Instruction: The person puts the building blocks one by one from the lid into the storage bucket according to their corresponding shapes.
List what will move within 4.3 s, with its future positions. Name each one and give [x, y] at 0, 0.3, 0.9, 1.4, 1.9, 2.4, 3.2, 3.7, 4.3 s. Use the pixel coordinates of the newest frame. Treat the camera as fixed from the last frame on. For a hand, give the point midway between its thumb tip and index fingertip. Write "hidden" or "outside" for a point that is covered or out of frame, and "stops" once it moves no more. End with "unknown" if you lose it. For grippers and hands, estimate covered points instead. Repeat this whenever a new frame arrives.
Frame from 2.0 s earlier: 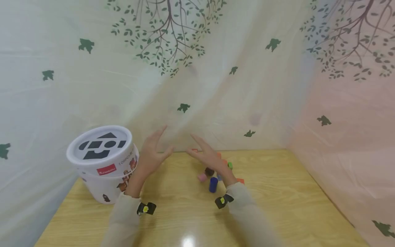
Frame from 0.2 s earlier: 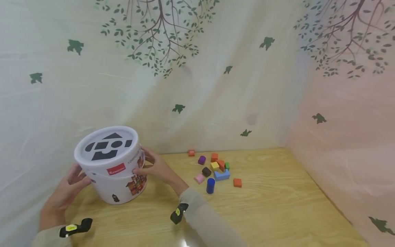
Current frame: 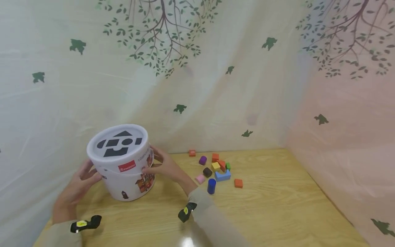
white shape-sorter bucket: [123, 162] [136, 159] [162, 156] [166, 155] [162, 154] stops
left hand: [102, 163] [118, 158] [142, 154] [146, 153] [142, 152] [135, 136] [144, 136] stops
right hand: [145, 157] [158, 154] [181, 151] [185, 151] [181, 151] [188, 151] [208, 175] [212, 180] [211, 182]

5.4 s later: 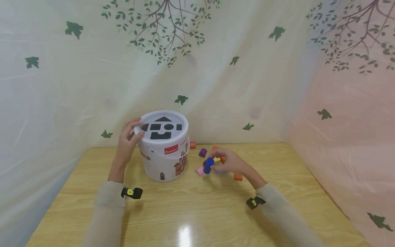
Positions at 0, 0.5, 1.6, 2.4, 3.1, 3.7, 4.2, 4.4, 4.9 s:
dark blue cylinder block: [208, 165] [203, 151] [175, 117] [170, 121] [169, 122] [169, 123] hidden hidden hidden
right hand: [211, 164] [206, 148] [178, 113] [172, 117] [171, 120] [171, 122] [171, 122] [172, 122] [180, 120]

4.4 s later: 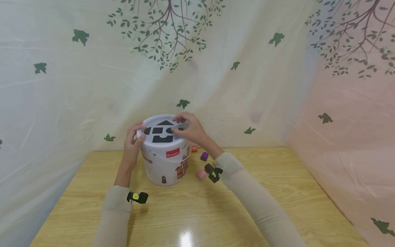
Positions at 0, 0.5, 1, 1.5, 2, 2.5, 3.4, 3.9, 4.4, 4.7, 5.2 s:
dark brown block: [209, 168] [209, 168] [209, 168] [209, 168] [209, 168] [209, 168] [208, 167] [208, 166] [206, 158] [207, 152] [200, 131]
right hand: [174, 125] [181, 123] [195, 131] [204, 149] [205, 167] [207, 168] [206, 168] [205, 167] [204, 161] [207, 153] [200, 131]

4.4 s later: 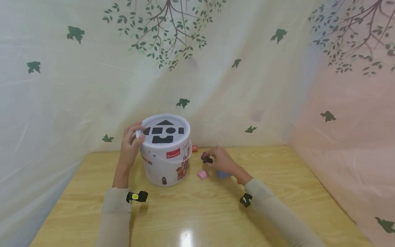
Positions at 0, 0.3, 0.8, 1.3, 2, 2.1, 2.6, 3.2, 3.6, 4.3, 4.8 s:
dark brown block: [207, 158] [208, 153] [201, 131] [183, 122] [172, 124] [172, 125] [170, 127] hidden hidden hidden hidden
right hand: [205, 161] [208, 152] [201, 130] [183, 120] [172, 122] [172, 123] [170, 126] [171, 127] [172, 126] [200, 127] [205, 145]

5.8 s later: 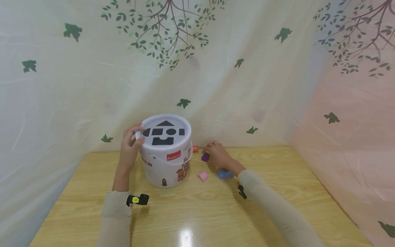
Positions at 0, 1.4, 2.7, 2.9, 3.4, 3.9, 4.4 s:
purple cylinder block: [206, 157] [199, 159] [201, 132] [198, 127] [184, 125] [175, 126] [174, 127]
right hand: [206, 158] [198, 160] [202, 132] [198, 128] [185, 124] [175, 126] [174, 128]

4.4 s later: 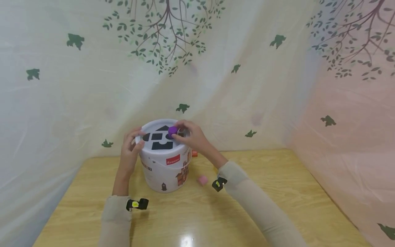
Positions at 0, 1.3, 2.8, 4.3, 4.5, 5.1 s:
right hand: [174, 132] [173, 135] [201, 133] [219, 155] [219, 157] [217, 158]

